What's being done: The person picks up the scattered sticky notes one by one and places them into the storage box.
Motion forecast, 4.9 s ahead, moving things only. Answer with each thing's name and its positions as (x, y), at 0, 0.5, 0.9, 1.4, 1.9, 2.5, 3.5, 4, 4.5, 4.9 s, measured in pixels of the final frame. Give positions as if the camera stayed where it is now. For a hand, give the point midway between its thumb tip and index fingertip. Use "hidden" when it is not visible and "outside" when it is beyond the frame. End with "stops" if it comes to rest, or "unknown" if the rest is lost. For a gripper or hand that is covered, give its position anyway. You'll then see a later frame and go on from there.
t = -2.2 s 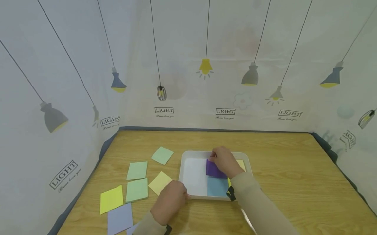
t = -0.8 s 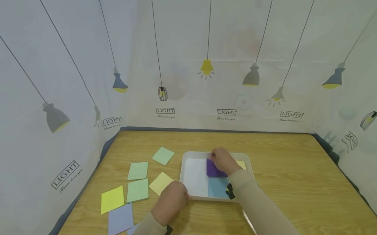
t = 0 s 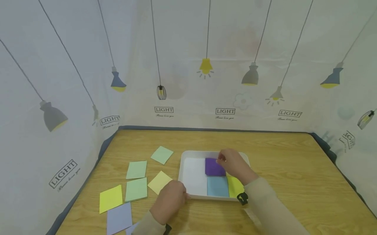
left hand: (187, 193) (187, 194) (187, 193) (188, 193) (188, 193) (189, 193) (166, 177) (164, 180) (163, 180) (161, 175)
right hand: (216, 159) (221, 165) (232, 176) (241, 189) (244, 198) stops

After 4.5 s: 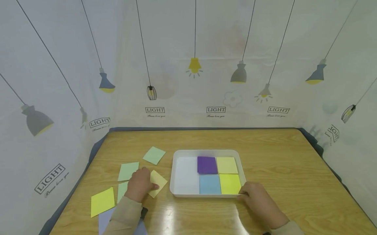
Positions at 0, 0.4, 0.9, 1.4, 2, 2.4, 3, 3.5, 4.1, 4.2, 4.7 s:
pale yellow sticky note pad: (154, 183) (156, 183) (156, 179) (159, 171) (185, 165) (196, 167) (210, 166) (218, 164) (225, 163) stops
left hand: (156, 180) (153, 175) (152, 168) (159, 159) (183, 155) (193, 156) (207, 155) (214, 153) (221, 153) stops

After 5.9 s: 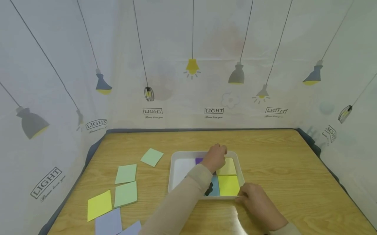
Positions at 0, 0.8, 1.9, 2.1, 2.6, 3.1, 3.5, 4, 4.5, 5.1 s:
left hand: (224, 154) (220, 154) (205, 153) (200, 153) (193, 153) (181, 149) (174, 149) (167, 151) (157, 152) (157, 153)

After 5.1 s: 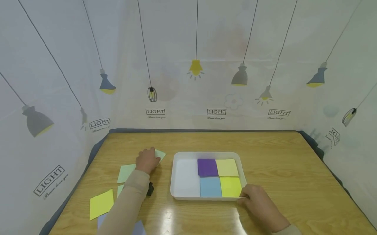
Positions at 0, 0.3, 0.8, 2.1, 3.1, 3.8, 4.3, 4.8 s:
light green sticky note pad: (156, 157) (155, 157) (157, 156) (164, 154) (178, 156) (184, 168) (186, 177) (187, 182)
left hand: (159, 153) (159, 153) (157, 146) (166, 145) (179, 146) (187, 157) (188, 164) (189, 169)

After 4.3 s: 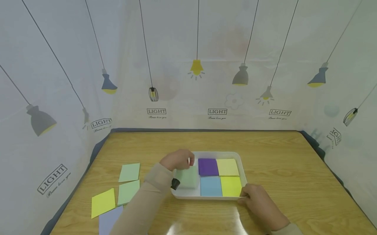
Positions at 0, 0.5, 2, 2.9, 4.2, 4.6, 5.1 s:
light green sticky note pad: (187, 176) (188, 181) (190, 187) stops
left hand: (189, 164) (189, 168) (192, 173) (188, 165) (161, 167) (150, 171) (139, 178)

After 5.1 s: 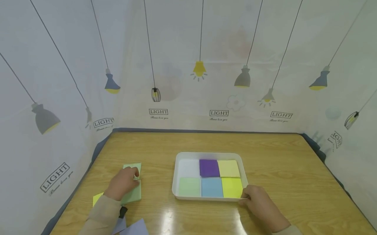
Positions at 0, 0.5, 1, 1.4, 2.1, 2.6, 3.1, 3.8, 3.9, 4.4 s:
light green sticky note pad: (132, 193) (132, 193) (132, 192) (132, 192) (134, 190) (138, 185) (143, 181) (154, 177) (156, 175) (166, 173)
left hand: (141, 177) (139, 181) (139, 181) (139, 181) (140, 175) (143, 171) (146, 167) (157, 161) (159, 160) (169, 158)

